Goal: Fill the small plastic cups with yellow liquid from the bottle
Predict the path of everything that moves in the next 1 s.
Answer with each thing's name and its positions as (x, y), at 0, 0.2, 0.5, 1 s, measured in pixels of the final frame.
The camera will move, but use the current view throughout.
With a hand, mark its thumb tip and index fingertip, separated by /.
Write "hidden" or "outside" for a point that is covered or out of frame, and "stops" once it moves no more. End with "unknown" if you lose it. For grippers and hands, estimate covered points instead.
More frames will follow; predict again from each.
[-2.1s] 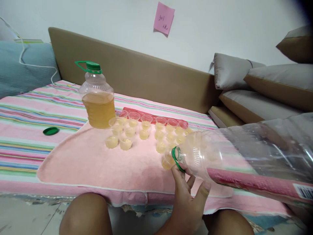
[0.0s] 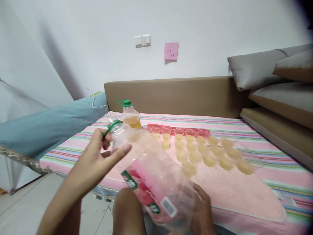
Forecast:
empty clear plastic bottle with pink label: (152, 176) (112, 159) hidden hidden
left hand: (129, 142)/(111, 144) (100, 134)/(72, 134) unknown
right hand: (177, 202)/(185, 177) (123, 216)/(147, 174) outside/(131, 194) (155, 223)/(148, 201)

